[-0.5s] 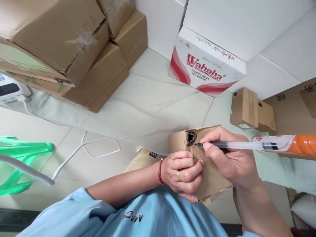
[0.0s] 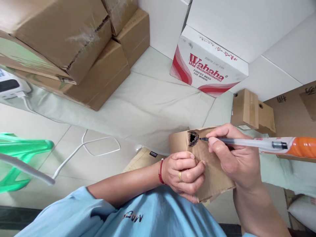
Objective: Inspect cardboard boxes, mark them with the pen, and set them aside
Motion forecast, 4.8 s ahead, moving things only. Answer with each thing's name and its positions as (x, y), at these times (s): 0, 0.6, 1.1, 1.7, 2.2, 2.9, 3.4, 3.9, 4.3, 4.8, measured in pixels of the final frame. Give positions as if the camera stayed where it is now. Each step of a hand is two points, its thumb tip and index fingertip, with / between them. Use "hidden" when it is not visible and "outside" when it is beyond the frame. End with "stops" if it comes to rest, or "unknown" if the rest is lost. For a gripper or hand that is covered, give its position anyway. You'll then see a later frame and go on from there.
plain cardboard box with torn corner hole: (208, 168) (209, 167) (208, 168) (209, 168) (208, 164) (200, 156) (210, 146) (204, 147) (184, 137) (183, 137)
clear pen with black grip: (243, 142) (237, 141) (238, 141) (241, 142) (260, 145) hidden hidden hidden (220, 132) (220, 132)
black smartphone: (239, 155) (239, 155) (239, 155) (239, 155) (239, 155) (239, 155) (239, 155) (239, 155) (234, 152) (233, 156)
left hand: (207, 215)/(198, 180) (208, 217)/(198, 180) (208, 214)/(197, 181) (208, 213)/(199, 180) (208, 216)/(198, 180) (188, 185)/(191, 167) (188, 141)/(180, 128) (187, 150)/(181, 136) (167, 139)/(163, 131) (169, 136)/(160, 126)
right hand: (210, 138)/(208, 145) (204, 137)/(202, 136) (206, 135)/(205, 137) (209, 137)/(208, 141) (230, 132)/(226, 132) (220, 144)/(222, 134) (248, 159)/(234, 149) (237, 156)/(225, 149) (224, 156)/(238, 159) (224, 159)/(236, 160)

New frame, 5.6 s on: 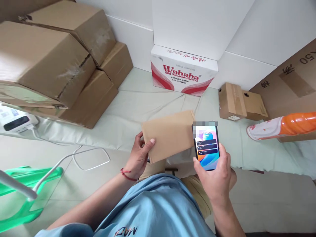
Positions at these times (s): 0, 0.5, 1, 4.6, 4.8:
plain cardboard box with torn corner hole: (169, 136) (129, 101) (161, 142) hidden hidden
black smartphone: (206, 146) (220, 147) (221, 158) (222, 143) (225, 141)
left hand: (155, 137)/(147, 132) (100, 120)/(111, 115) (125, 135)/(136, 131) unknown
right hand: (197, 155)/(217, 142) (206, 155)/(229, 145) (212, 172)/(222, 148) (214, 149)/(228, 147) (217, 148)/(231, 146)

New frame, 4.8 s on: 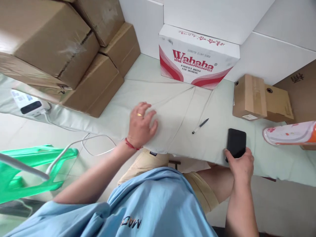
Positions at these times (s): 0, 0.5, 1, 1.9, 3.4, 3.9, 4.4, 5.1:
taped cardboard box with white label: (250, 97) (250, 97) (269, 97) (195, 131) (217, 150) (202, 161) (259, 137) (203, 147)
left hand: (157, 119)/(155, 116) (163, 131)/(165, 126) (162, 130)/(164, 127) (177, 149)/(173, 124) unknown
right hand: (225, 149)/(241, 148) (238, 110)/(274, 107) (273, 121)/(267, 117) unknown

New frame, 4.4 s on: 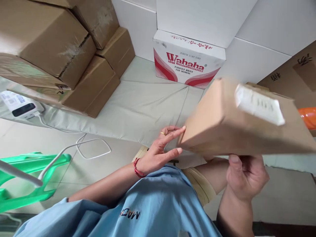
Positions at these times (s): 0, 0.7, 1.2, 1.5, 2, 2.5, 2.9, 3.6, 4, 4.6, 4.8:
clear pen with black grip: (195, 121) (195, 121) (195, 121) (195, 121) (197, 123) (217, 140) (217, 150) (208, 145) stops
taped cardboard box with white label: (242, 120) (198, 136) (184, 130) (171, 122) (175, 120) (179, 118) (181, 119) (179, 118) stops
left hand: (182, 150)/(186, 132) (176, 143)/(184, 133) (168, 131)/(171, 133) (162, 134)/(162, 124) (181, 154)/(185, 139) (180, 156)/(182, 145) (182, 159)/(181, 145) (182, 157)/(181, 143) stops
right hand: (229, 153)/(231, 142) (215, 157)/(213, 144) (194, 148)/(200, 129) (187, 130)/(187, 120) (199, 123)/(197, 123) (222, 143)/(220, 141) (198, 147)/(197, 147) (189, 141)/(189, 141) (190, 141)/(189, 142) (185, 139)/(189, 138) (184, 138)/(188, 137)

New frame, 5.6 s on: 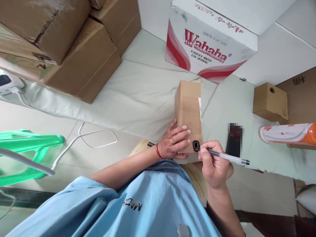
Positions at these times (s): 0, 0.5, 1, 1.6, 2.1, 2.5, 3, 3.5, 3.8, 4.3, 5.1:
clear pen with black grip: (224, 156) (223, 156) (223, 155) (228, 157) (226, 161) (240, 156) (211, 138) (205, 139) stops
black smartphone: (235, 140) (235, 140) (235, 140) (235, 140) (235, 140) (235, 140) (235, 140) (237, 142) (237, 140) (238, 146) (278, 201)
taped cardboard box with white label: (189, 117) (189, 116) (189, 116) (189, 117) (188, 117) (186, 116) (166, 117) (164, 118) (171, 116) (188, 124) (198, 108)
left hand: (188, 160)/(190, 144) (188, 160)/(190, 144) (189, 160)/(191, 144) (189, 159)/(190, 144) (189, 159)/(191, 144) (180, 156)/(183, 145) (137, 127)/(140, 126) (158, 129)/(158, 125) (165, 126)/(156, 107) (183, 170)/(185, 127) (195, 141)/(198, 115)
right hand: (202, 148)/(200, 151) (202, 146)/(201, 147) (203, 145)/(202, 145) (207, 147)/(206, 149) (205, 151)/(203, 155) (218, 144)/(215, 146) (203, 141)/(209, 149) (225, 146)/(244, 147) (223, 145)/(240, 147) (223, 150)/(238, 147) (206, 175)/(230, 161)

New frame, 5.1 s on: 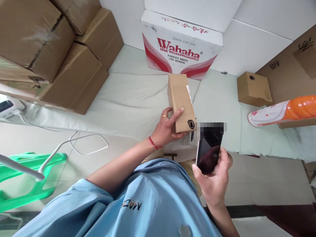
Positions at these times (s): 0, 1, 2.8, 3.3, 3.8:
black smartphone: (210, 149) (218, 138) (219, 128) (219, 128) (217, 125)
taped cardboard box with white label: (181, 103) (163, 104) hidden hidden hidden
left hand: (184, 134)/(182, 110) (152, 131)/(144, 110) unknown
right hand: (194, 162)/(216, 146) (209, 147)/(229, 139) (212, 136)/(231, 131) (212, 136)/(231, 132) (215, 132)/(233, 126)

